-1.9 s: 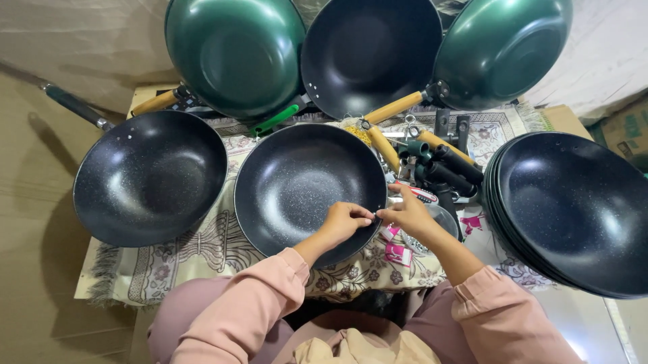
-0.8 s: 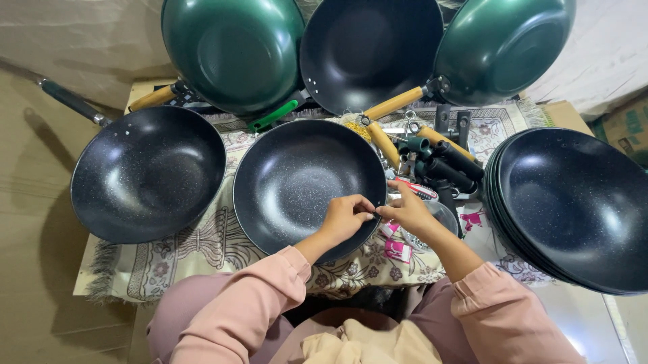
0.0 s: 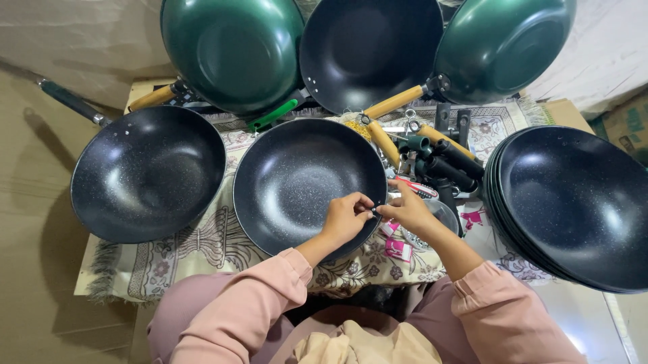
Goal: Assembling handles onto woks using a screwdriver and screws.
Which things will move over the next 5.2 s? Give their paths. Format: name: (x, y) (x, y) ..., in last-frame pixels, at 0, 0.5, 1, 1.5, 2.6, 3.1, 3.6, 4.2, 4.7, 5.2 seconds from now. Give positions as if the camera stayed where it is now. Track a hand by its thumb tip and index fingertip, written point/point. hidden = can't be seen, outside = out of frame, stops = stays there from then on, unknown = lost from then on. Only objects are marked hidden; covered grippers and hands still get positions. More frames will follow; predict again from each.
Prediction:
left hand: (370, 217)/(370, 207) (369, 220)/(373, 211) (367, 215)/(370, 205) (414, 242)/(418, 239) (438, 237)/(423, 232) (430, 239)/(420, 237) (434, 241)/(417, 239) stops
right hand: (379, 211)/(386, 183) (378, 212)/(385, 184) (381, 208)/(388, 184) (421, 207)/(422, 203) (417, 211)/(413, 212) (418, 211)/(416, 213) (421, 211)/(418, 214) (419, 214)/(420, 213) (420, 215)/(418, 214) (418, 212)/(413, 214)

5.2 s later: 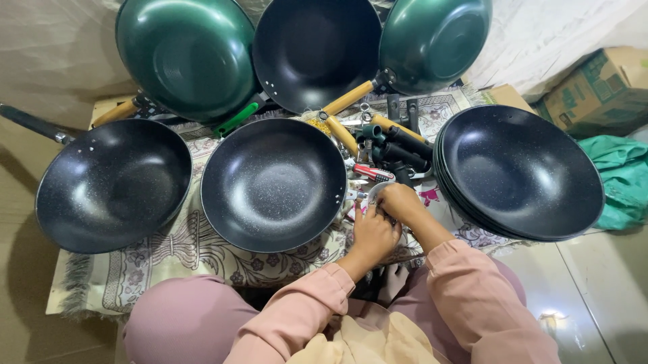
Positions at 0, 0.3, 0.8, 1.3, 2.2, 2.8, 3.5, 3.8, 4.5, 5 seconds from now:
black speckled wok without a handle: (273, 185) (273, 185) (273, 185) (274, 185) (269, 183) (258, 180) stops
shiny metal handle bracket: (356, 195) (356, 195) (356, 195) (355, 193) (349, 183) (311, 167) (322, 163) (323, 165) stops
left hand: (401, 224)/(386, 224) (402, 225)/(387, 221) (398, 233)/(392, 223) (342, 216)/(335, 200) (329, 209)/(329, 195) (297, 191)/(301, 179) (298, 197)/(304, 184) stops
right hand: (384, 202)/(380, 204) (381, 205)/(379, 205) (380, 201)/(385, 197) (352, 184)/(354, 184) (352, 164)/(353, 164) (310, 184)/(319, 185) (308, 180)/(312, 180) (309, 181)/(313, 180) (317, 185)/(319, 178) (313, 186)/(314, 179)

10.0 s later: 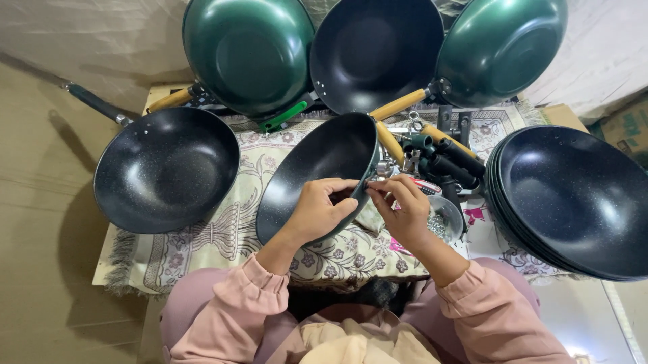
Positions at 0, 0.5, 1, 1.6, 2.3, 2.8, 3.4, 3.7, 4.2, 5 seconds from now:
shiny metal handle bracket: (383, 170) (383, 171) (400, 191) (392, 213) hidden hidden hidden hidden hidden hidden
left hand: (355, 204)/(363, 187) (356, 204)/(365, 187) (366, 216)/(378, 202) (372, 236)/(373, 221) (435, 213)/(430, 212) (428, 209)/(426, 214) (423, 213)/(421, 216) (426, 208)/(424, 210) (390, 187)/(391, 193) (377, 196)/(378, 200)
right hand: (370, 186)/(371, 185) (367, 189)/(372, 185) (409, 156)/(394, 166) (387, 196)/(392, 189) (428, 205)/(428, 202) (429, 210)/(437, 213) (435, 207)/(436, 211) (436, 197)/(437, 200) (394, 194)/(397, 188) (382, 200)/(383, 195)

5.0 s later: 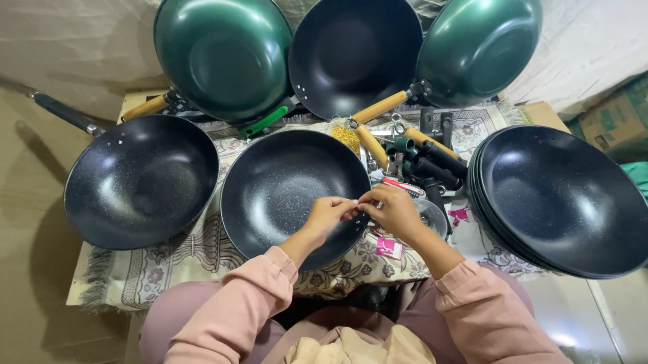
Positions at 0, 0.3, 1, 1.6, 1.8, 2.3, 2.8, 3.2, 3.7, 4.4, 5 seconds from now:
left hand: (356, 203)/(358, 206) (357, 213)/(358, 213) (357, 212)/(358, 213) (358, 212)/(359, 213) (358, 212)/(358, 213) (358, 212)/(359, 213) (359, 212)/(359, 214) (358, 214)/(362, 213) (361, 213)/(358, 213) (407, 218)/(404, 219) (405, 209)/(403, 215)
right hand: (361, 208)/(362, 202) (379, 203)/(381, 205) (372, 216)/(370, 215) (371, 216)/(370, 215) (370, 214)/(371, 216) (368, 213)/(372, 219) (367, 212)/(371, 218) (367, 212)/(371, 218) (370, 213)/(374, 218) (407, 213)/(409, 212) (410, 208)/(409, 209)

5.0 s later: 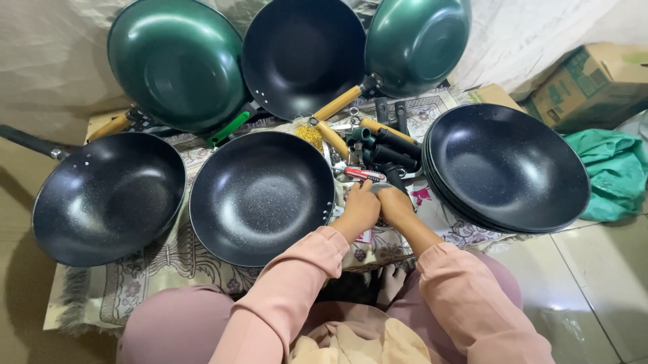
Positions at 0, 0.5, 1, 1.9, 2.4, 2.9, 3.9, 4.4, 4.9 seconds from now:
shiny metal handle bracket: hidden hidden (344, 213) (338, 211) (316, 188) (313, 189) stops
left hand: (374, 204)/(373, 210) (375, 205)/(374, 209) (331, 199)/(334, 187) (323, 226)/(325, 202) (294, 212)/(302, 186) (294, 218)/(303, 189) stops
right hand: (378, 203)/(379, 205) (380, 202)/(381, 204) (346, 199)/(350, 197) (339, 190)/(338, 191) (322, 185)/(320, 179) (311, 190)/(315, 191) (312, 188)/(311, 189) (316, 185)/(311, 190) (314, 188)/(309, 185)

